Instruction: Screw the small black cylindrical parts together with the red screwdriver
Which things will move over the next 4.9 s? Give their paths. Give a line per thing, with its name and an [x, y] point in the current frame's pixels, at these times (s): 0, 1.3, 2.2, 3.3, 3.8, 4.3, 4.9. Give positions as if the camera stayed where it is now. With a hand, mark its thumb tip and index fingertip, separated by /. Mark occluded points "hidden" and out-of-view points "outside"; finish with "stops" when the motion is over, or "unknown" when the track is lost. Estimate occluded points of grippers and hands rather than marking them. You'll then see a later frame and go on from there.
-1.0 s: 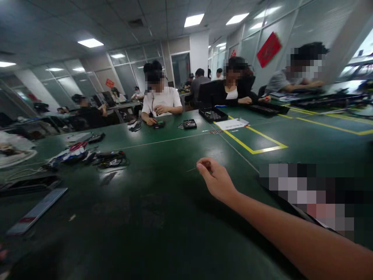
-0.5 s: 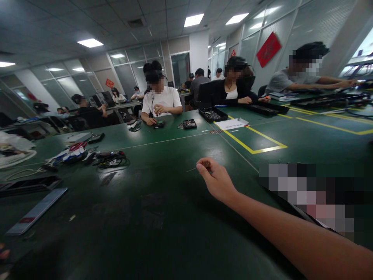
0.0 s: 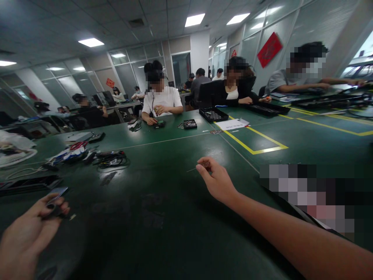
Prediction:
red screwdriver: [199, 166] [200, 166] [198, 170] [202, 173] [199, 170] [199, 168] [199, 166]
black cylinder with silver rim: [54, 211] [181, 173] [181, 175] [184, 179] [180, 173] stops
left hand: [65, 205]/[66, 192] [184, 177]/[185, 166] [186, 180]/[186, 168] [189, 184]/[191, 173] [184, 178]/[184, 167] stops
right hand: [198, 165]/[197, 165] [200, 165]/[199, 165] [195, 167]/[205, 177] [200, 165]/[198, 166] [198, 165]/[198, 167] [199, 168]/[198, 164] [201, 162]/[201, 164]

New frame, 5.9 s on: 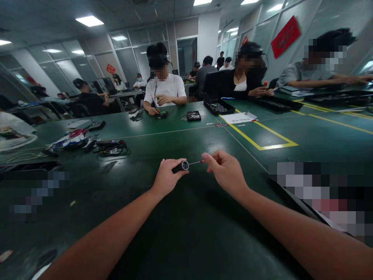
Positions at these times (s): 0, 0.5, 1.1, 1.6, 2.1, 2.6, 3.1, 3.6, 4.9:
black cylinder with silver rim: [181, 166] [181, 167] [182, 167] [180, 166] [181, 166] [182, 167] [181, 168] [176, 161] [144, 165]
left hand: [186, 171]/[187, 161] [186, 171]/[187, 161] [186, 172]/[187, 161] [186, 171]/[186, 160] [186, 170]/[186, 159] [188, 172]/[188, 161] [187, 172]/[187, 161] [182, 164]/[180, 153] [155, 154]/[153, 158]
right hand: [203, 154]/[207, 165] [200, 157]/[208, 172] [206, 157]/[201, 157] [206, 158]/[204, 156] [214, 150]/[211, 153] [209, 155]/[206, 157] [206, 158]/[204, 158] [211, 154]/[209, 154] [212, 154]/[208, 154]

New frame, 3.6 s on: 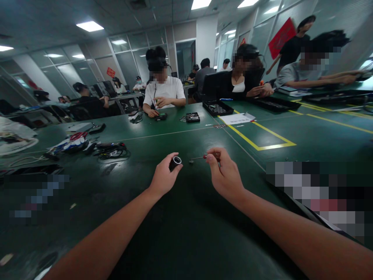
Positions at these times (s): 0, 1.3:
black cylinder with silver rim: [175, 163] [143, 166]
left hand: [180, 165]/[179, 154] [154, 155]/[153, 159]

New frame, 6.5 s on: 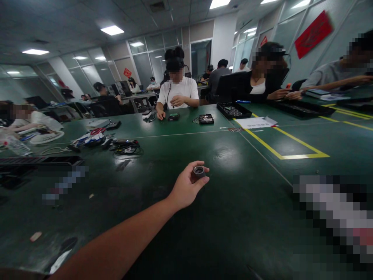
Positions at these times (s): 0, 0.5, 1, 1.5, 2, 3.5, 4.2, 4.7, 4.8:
red screwdriver: hidden [263, 200] [223, 168] [221, 168] [220, 172] [221, 166] [221, 165] [221, 167] [220, 168]
left hand: [209, 180]/[203, 165] [209, 183]/[208, 167] [207, 182]/[208, 167] [205, 182]/[209, 168] [203, 178]/[205, 165] stops

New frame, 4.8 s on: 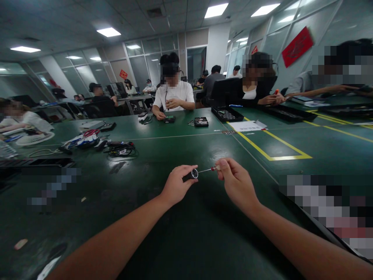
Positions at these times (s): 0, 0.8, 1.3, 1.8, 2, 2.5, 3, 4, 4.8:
right hand: [220, 160]/[215, 168] [219, 163]/[215, 161] [219, 161]/[215, 160] [220, 162]/[215, 161] [220, 160]/[215, 168] [219, 160]/[213, 164] [220, 160]/[214, 166] [219, 162]/[213, 168] [223, 156]/[218, 163]

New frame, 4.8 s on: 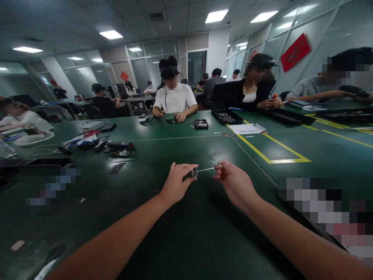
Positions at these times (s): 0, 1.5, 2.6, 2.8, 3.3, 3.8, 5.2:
red screwdriver: [215, 167] [212, 170] [213, 168] [213, 171] [211, 173] [212, 172] [228, 158]
right hand: [223, 159]/[218, 165] [220, 164]/[214, 167] [219, 161]/[215, 165] [220, 160]/[213, 170] [215, 168]/[210, 166] [216, 167]/[213, 163] [231, 155]/[229, 154]

